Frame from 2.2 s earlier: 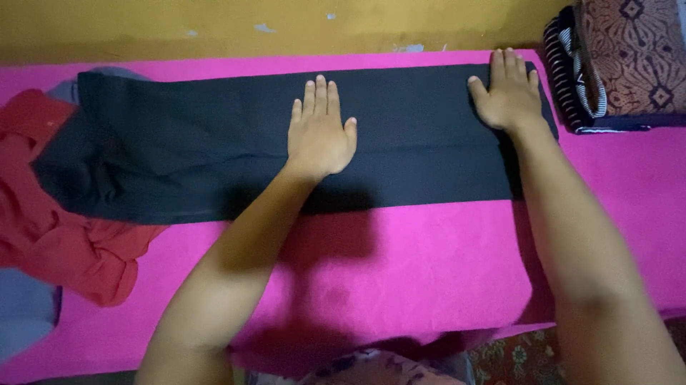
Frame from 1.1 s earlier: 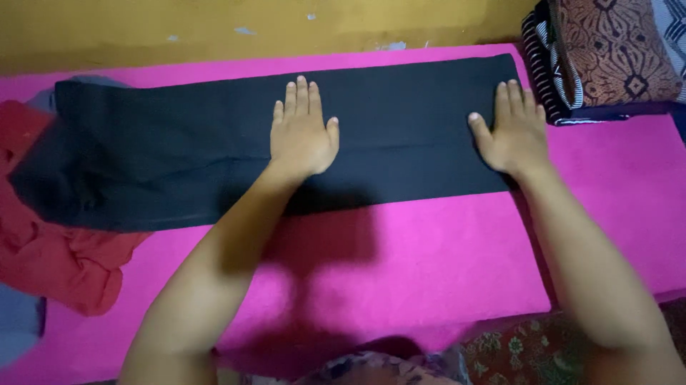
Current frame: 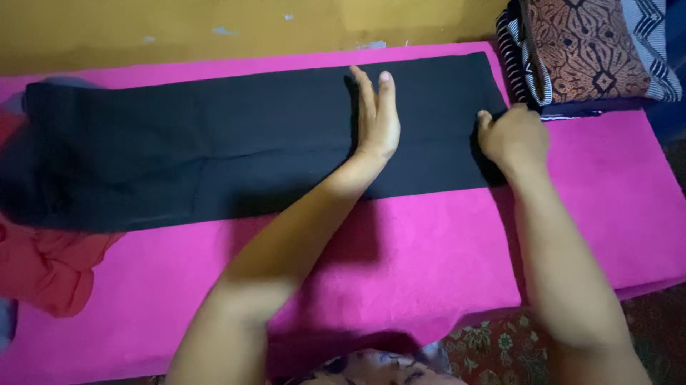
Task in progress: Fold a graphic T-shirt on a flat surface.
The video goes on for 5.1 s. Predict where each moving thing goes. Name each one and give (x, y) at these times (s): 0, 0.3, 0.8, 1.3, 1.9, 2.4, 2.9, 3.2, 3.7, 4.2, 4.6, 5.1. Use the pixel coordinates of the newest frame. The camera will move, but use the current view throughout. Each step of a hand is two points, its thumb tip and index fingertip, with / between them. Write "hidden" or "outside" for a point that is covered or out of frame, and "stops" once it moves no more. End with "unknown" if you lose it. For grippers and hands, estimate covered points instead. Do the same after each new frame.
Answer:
black trousers: (257, 144) (255, 147) (256, 144) (252, 147) (217, 153) stops
left hand: (385, 75)/(352, 66) (384, 75)/(354, 67) (384, 72)/(355, 66) (379, 71)/(358, 67) (340, 59)/(344, 57) (352, 113)/(346, 69) (335, 91)/(333, 71) (319, 78)/(311, 83) (318, 57)/(288, 55) (307, 57)/(295, 67) (316, 71)/(294, 80) (310, 73)/(285, 63)
right hand: (482, 114)/(518, 116) (484, 117)/(509, 123) (488, 118)/(510, 112) (488, 103)/(483, 105) (336, 143)/(339, 106) (349, 186)/(363, 150) (334, 175)/(337, 153) (321, 183)/(314, 156) (396, 53)/(397, 48) (387, 62)/(396, 62) (382, 67)/(389, 63) (363, 82)/(377, 58)

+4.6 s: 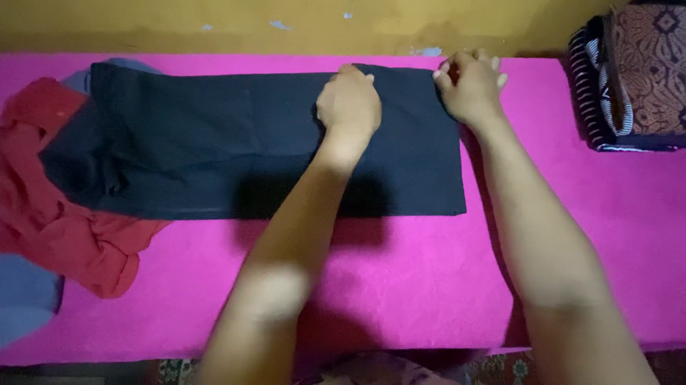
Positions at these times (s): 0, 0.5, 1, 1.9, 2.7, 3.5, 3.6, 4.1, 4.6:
left hand: (369, 74)/(345, 80) (362, 75)/(338, 62) (362, 67)/(350, 65) (399, 97)/(386, 64) (373, 97)/(363, 61) stops
right hand: (437, 75)/(445, 72) (418, 91)/(436, 67) (351, 234)/(355, 166) (400, 104)/(423, 68) (385, 116)/(392, 75) (397, 122)/(409, 79) (389, 135)/(398, 89) (378, 215)/(370, 157) (386, 237)/(354, 228)

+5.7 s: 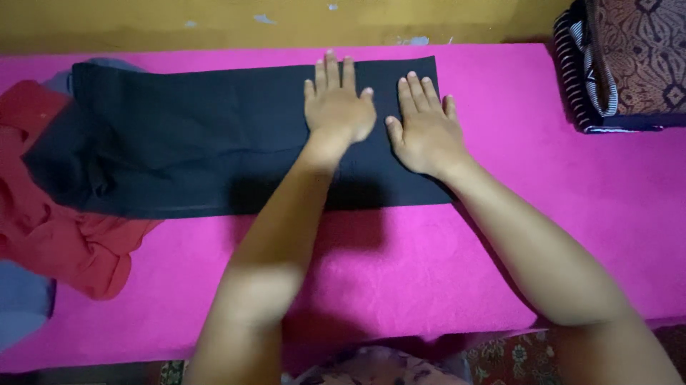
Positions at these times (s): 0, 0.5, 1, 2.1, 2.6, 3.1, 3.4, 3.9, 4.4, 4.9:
black trousers: (242, 140) (242, 140) (242, 140) (242, 140) (242, 141) (250, 138) (250, 138) (287, 137) (367, 147) (360, 156)
left hand: (370, 90)/(346, 53) (360, 92)/(342, 55) (357, 91)/(342, 55) (356, 92)/(344, 56) (364, 63)/(344, 47) (294, 68)/(307, 58) (298, 67)/(306, 58) (352, 59)/(342, 50) (447, 77)/(416, 67) (422, 55)/(422, 63)
right hand: (391, 122)/(406, 79) (381, 87)/(396, 38) (380, 88)/(406, 53) (409, 121)/(448, 83) (430, 104)/(442, 113) (425, 101)/(430, 107) (420, 99)/(413, 103) (459, 95)/(451, 88) (544, 102)/(531, 94) (506, 96)/(498, 62)

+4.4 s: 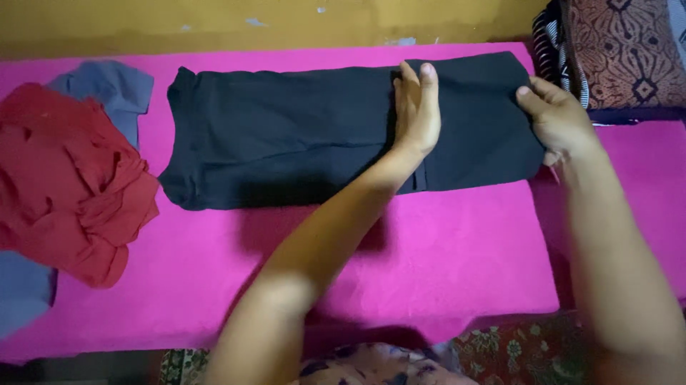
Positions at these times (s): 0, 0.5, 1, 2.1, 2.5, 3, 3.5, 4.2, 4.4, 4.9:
black trousers: (354, 134) (345, 137) (294, 135) (302, 142) (301, 143) (300, 142) stops
left hand: (427, 66)/(401, 59) (405, 47)/(407, 56) (341, 50)/(347, 68) (309, 61)/(306, 73) (305, 63)/(303, 71) (305, 63)/(302, 64) (298, 68)/(293, 58) (294, 84)/(301, 69) (331, 74)/(326, 55) (331, 89)/(316, 60)
right hand: (520, 90)/(509, 83) (479, 81)/(472, 50) (318, 119)/(326, 77) (352, 214)/(342, 183) (413, 207)/(406, 201) (414, 199)/(408, 187) (314, 126)/(317, 80) (391, 97)/(418, 66) (375, 92)/(391, 49) (355, 103)/(377, 62)

